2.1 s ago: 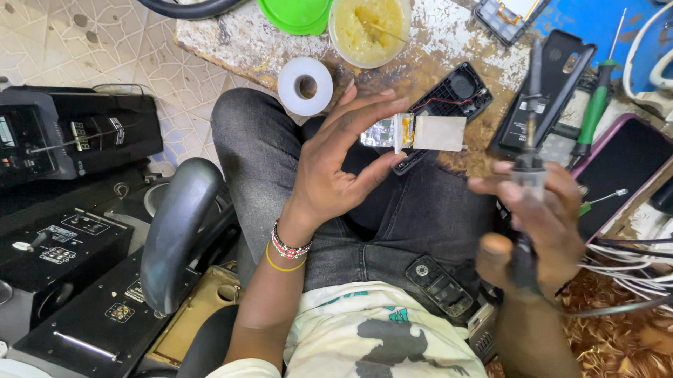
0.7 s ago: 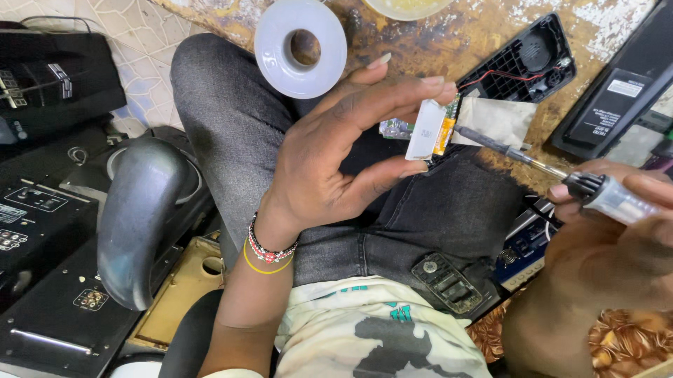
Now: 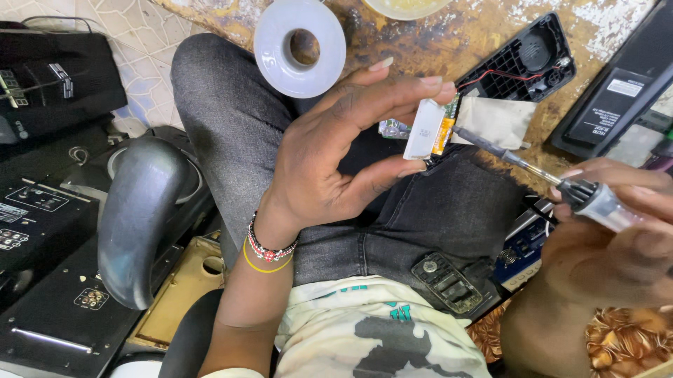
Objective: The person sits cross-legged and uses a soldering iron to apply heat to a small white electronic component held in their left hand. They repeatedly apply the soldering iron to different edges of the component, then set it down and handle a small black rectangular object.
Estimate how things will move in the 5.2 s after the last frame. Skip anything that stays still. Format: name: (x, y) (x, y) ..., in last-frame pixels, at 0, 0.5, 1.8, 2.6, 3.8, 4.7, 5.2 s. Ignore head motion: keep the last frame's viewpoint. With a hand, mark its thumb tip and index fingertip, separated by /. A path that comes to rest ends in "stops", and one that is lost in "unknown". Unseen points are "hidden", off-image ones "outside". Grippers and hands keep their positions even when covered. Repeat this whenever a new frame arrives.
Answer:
soldering iron: (576, 193) (581, 197) (614, 205) (614, 206) (619, 205) (618, 209) outside
small white LCD module with orange ribbon: (428, 130) (429, 130) (458, 126) (459, 126) (453, 131) (449, 132) (400, 276)
left hand: (421, 160)/(425, 88) (421, 160)/(424, 88) (451, 154)/(460, 87) (453, 153)/(460, 88) (447, 156)/(455, 94) (444, 158)/(451, 93) (373, 342)/(398, 182)
right hand: (654, 235)/(624, 197) (657, 237)/(627, 199) outside/(651, 205) outside/(660, 204) outside/(665, 207) outside/(646, 210) outside

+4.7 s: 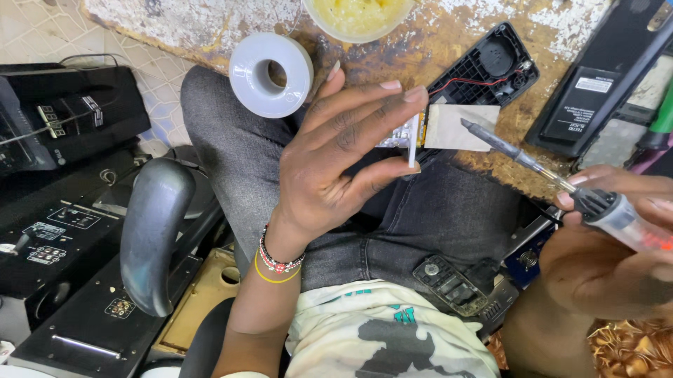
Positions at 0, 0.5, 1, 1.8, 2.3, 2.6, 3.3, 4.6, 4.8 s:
soldering iron: (592, 203) outside hidden outside outside outside outside outside outside
small white LCD module with orange ribbon: (414, 139) (352, 271) (443, 342) outside outside outside outside outside outside
left hand: (412, 163)/(411, 103) (325, 328)/(348, 187) (418, 377)/(454, 288) outside outside outside outside outside outside
right hand: (663, 271)/(623, 203) outside unknown

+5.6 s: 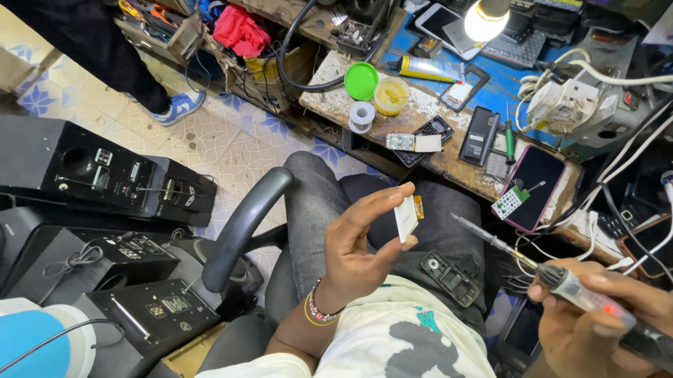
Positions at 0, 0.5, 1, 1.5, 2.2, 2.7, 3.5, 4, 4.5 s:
soldering iron: (550, 275) (526, 280) (517, 277) stops
small white LCD module with orange ribbon: (407, 217) (416, 234) (417, 235) stops
left hand: (413, 239)/(400, 199) (425, 257)/(407, 221) (427, 259)/(409, 220) (427, 258)/(413, 220) (426, 258)/(411, 219) (427, 259)/(412, 222) (424, 260)/(411, 222) (426, 260)/(413, 225) (425, 261)/(415, 228)
right hand: (598, 301)/(576, 286) (567, 320)/(564, 288) (558, 319)/(557, 286) (561, 317)/(558, 285) (566, 323)/(558, 288) (561, 318)/(552, 285) (567, 327)/(560, 292) (565, 323)/(560, 291) (563, 321)/(560, 290)

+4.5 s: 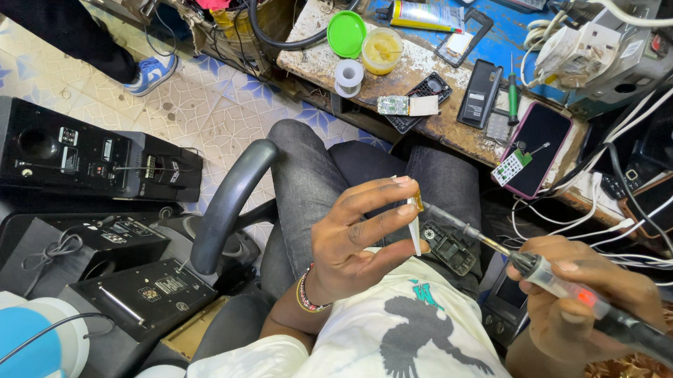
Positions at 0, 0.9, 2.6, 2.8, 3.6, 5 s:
soldering iron: (525, 262) (623, 166) hidden hidden hidden hidden
small white LCD module with orange ribbon: (414, 225) (405, 209) (396, 198) (392, 198) (425, 230) (448, 274)
left hand: (421, 247)/(409, 213) (411, 234)/(396, 187) (400, 222)/(387, 165) (392, 221)/(386, 160) (402, 237)/(443, 191) (410, 280)/(475, 243)
right hand: (573, 308)/(569, 271) (633, 219)/(583, 182) unknown

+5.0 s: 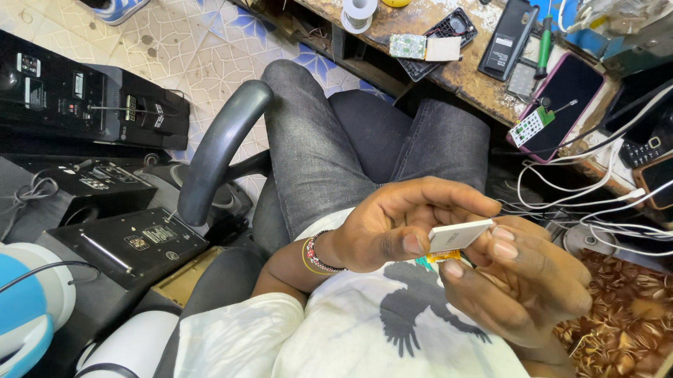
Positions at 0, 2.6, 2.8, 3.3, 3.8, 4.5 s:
soldering iron: hidden (637, 232) (566, 264) (548, 248) (548, 248) (544, 246)
small white LCD module with orange ribbon: (457, 237) (385, 182) (403, 209) (410, 221) (409, 221) (416, 225)
left hand: (416, 242)/(489, 204) (375, 215)/(389, 149) (396, 232)/(404, 174) (401, 246)/(413, 188) (399, 247)/(411, 189) (404, 250)/(416, 197)
right hand: (453, 249)/(453, 264) (641, 274)/(622, 246) (640, 314)/(626, 278) (615, 289)/(546, 265) (614, 288)/(545, 266) (603, 285)/(551, 261)

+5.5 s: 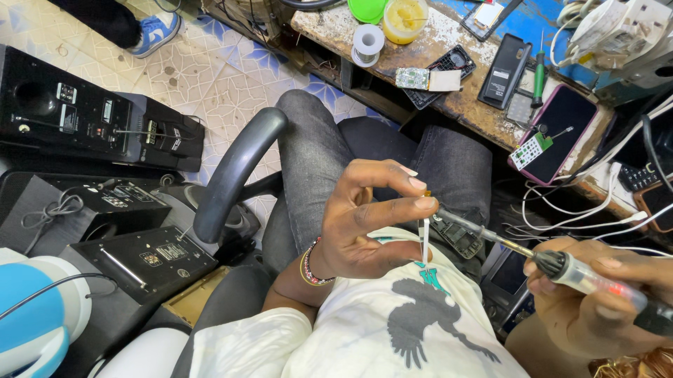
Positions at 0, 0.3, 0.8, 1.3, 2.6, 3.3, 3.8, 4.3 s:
soldering iron: (551, 262) (549, 262) (557, 264) (552, 261) (616, 288) outside hidden hidden
small white LCD module with orange ribbon: (426, 233) (425, 233) (424, 233) (426, 233) (442, 197) (454, 194) (450, 175) (450, 160)
left hand: (424, 257)/(426, 205) (425, 258)/(423, 206) (424, 257)/(424, 206) (427, 260)/(425, 209) (415, 186)/(461, 189) (439, 205)/(440, 164) (437, 186)/(440, 149) (443, 174)/(435, 136)
right hand: (610, 303)/(584, 276) (615, 308)/(546, 280) (614, 304)/(549, 279) (617, 306)/(553, 276) (668, 348)/(594, 306) outside unknown

